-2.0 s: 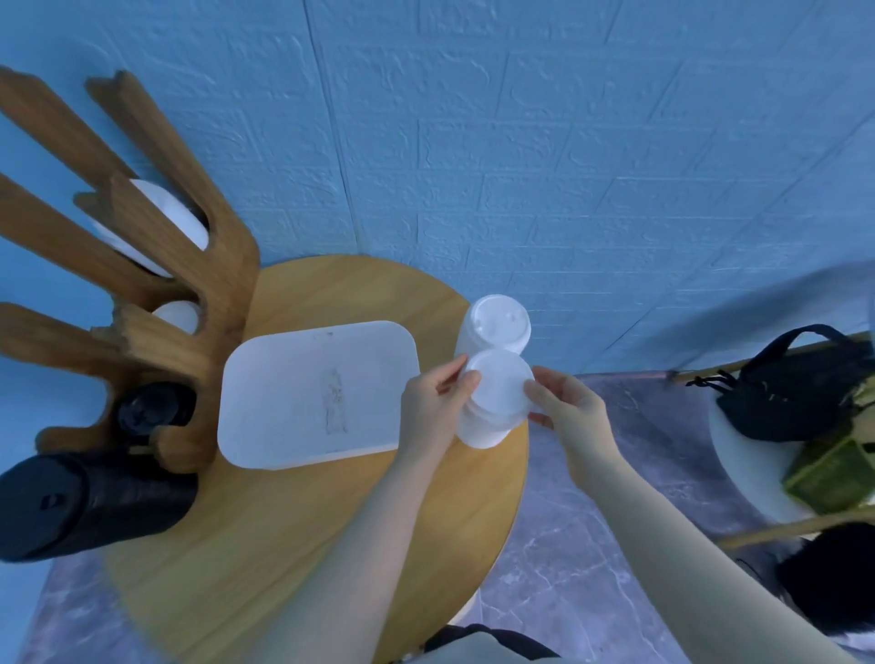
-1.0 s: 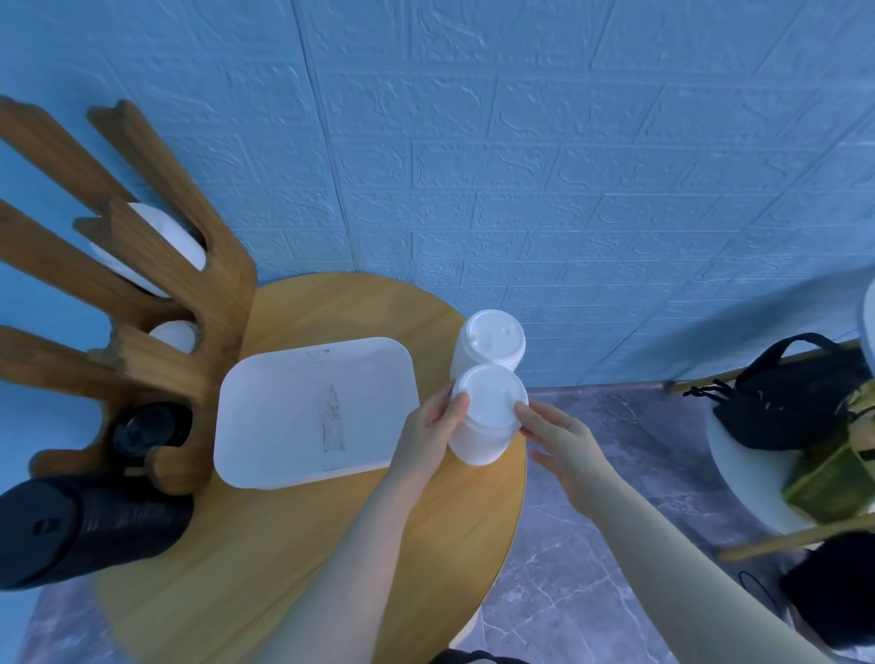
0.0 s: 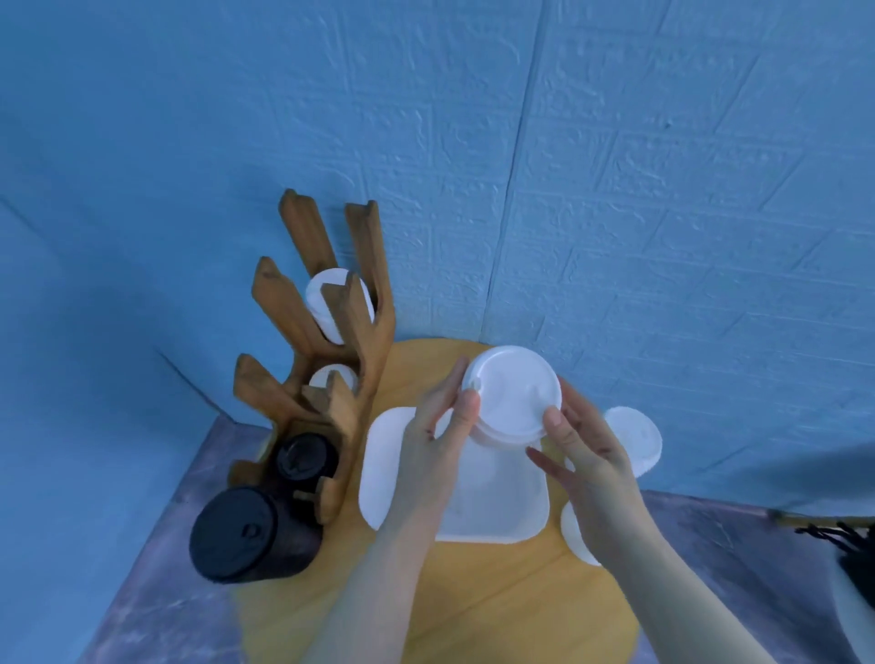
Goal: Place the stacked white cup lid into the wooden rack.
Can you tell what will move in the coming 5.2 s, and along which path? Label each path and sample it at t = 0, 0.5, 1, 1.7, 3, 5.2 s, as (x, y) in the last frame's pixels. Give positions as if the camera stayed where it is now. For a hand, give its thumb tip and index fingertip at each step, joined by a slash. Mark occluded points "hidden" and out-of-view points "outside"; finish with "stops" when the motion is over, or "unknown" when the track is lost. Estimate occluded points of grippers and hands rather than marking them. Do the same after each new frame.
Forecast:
stack of white cup lids: (510, 397) (335, 228) (297, 200) (323, 262) stops
stack of white cup lids: (577, 535) (577, 535) (577, 535) (577, 535) (577, 535) (678, 462)
left hand: (480, 389)/(475, 358) (323, 231)/(314, 191) (276, 204)/(281, 170) (294, 246)/(307, 235) (294, 294)/(302, 263) (658, 455)/(646, 430)
right hand: (535, 410)/(541, 380) (350, 231)/(374, 214) (305, 209)/(330, 193) (343, 262)/(357, 269) (388, 309)/(397, 281) (705, 476)/(704, 447)

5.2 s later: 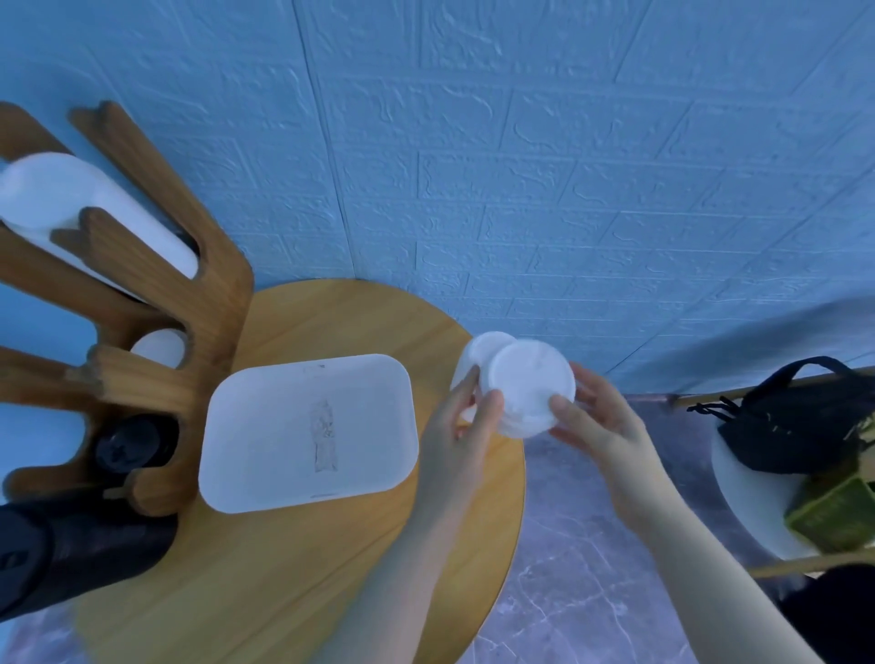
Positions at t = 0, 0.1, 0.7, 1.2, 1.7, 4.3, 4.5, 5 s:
stack of white cup lids: (528, 387) (521, 348) (506, 343) (475, 359) (471, 367) outside outside (42, 321)
stack of white cup lids: (479, 359) (479, 359) (488, 392) (464, 405) (463, 412) (405, 390) stops
left hand: (501, 385)/(494, 358) (496, 348)/(503, 324) (493, 339)/(483, 330) (448, 353)/(460, 347) (447, 358)/(453, 349) outside outside/(4, 281) outside/(73, 317)
right hand: (543, 402)/(553, 368) (543, 358)/(546, 327) (528, 342)/(523, 335) (505, 367)/(492, 363) (504, 378)/(490, 369) outside/(48, 278) outside/(89, 299) (73, 312)/(136, 325)

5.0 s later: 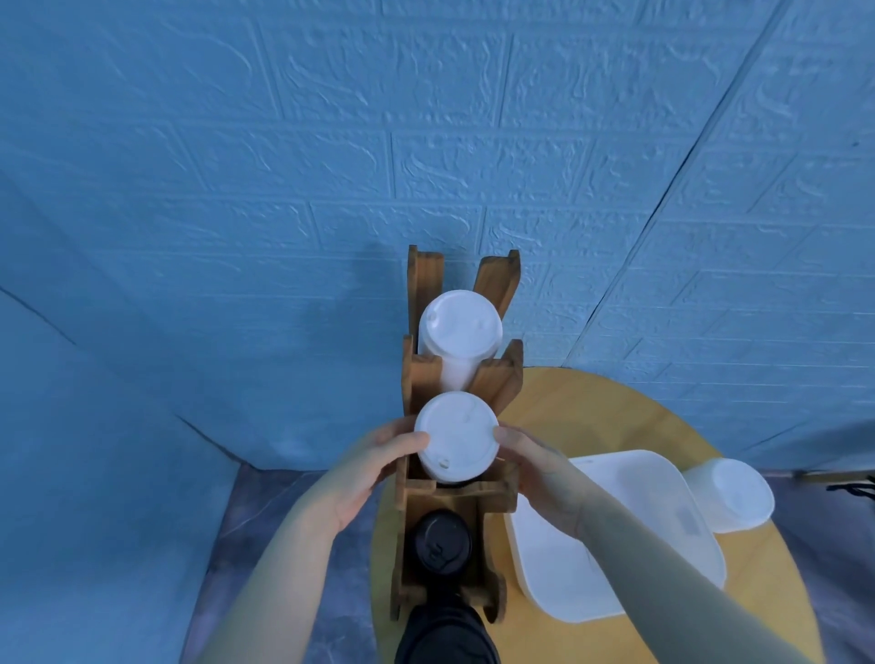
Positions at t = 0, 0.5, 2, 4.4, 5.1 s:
stack of white cup lids: (457, 437) (448, 442) (450, 461) stops
stack of white cup lids: (729, 494) (729, 494) (729, 494) (801, 466) (481, 420)
left hand: (433, 439)/(442, 427) (421, 444)/(432, 429) (409, 438)/(409, 407) (806, 488)/(768, 446) (456, 429)/(436, 381)
right hand: (487, 429)/(475, 430) (475, 443)/(467, 438) (502, 448)/(494, 420) (854, 483)/(818, 437) (527, 422)/(522, 403)

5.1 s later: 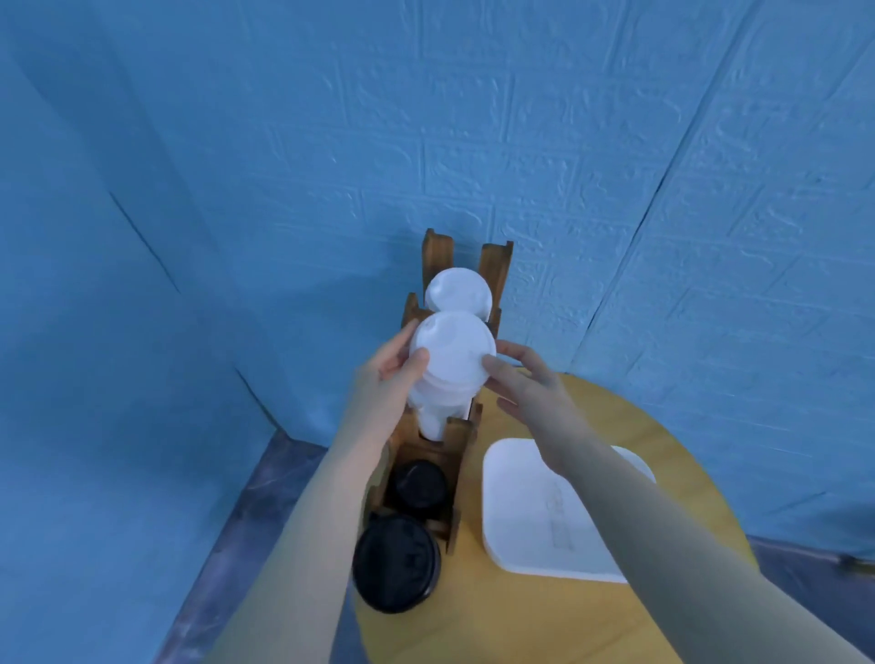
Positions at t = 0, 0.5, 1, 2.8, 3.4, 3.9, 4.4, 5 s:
stack of white cup lids: (451, 356) (436, 372) (434, 370) (440, 374) stops
stack of black cup lids: (396, 561) (396, 561) (396, 561) (406, 576) (416, 574) (410, 535) (402, 484) (419, 462)
left hand: (426, 352)/(421, 320) (414, 366)/(417, 346) (412, 360)/(417, 345) (374, 562)/(389, 528) (392, 566)/(398, 525) unknown
right hand: (481, 356)/(484, 346) (460, 379)/(468, 376) (458, 376)/(469, 371) (414, 579)/(429, 557) (426, 583)/(441, 560) unknown

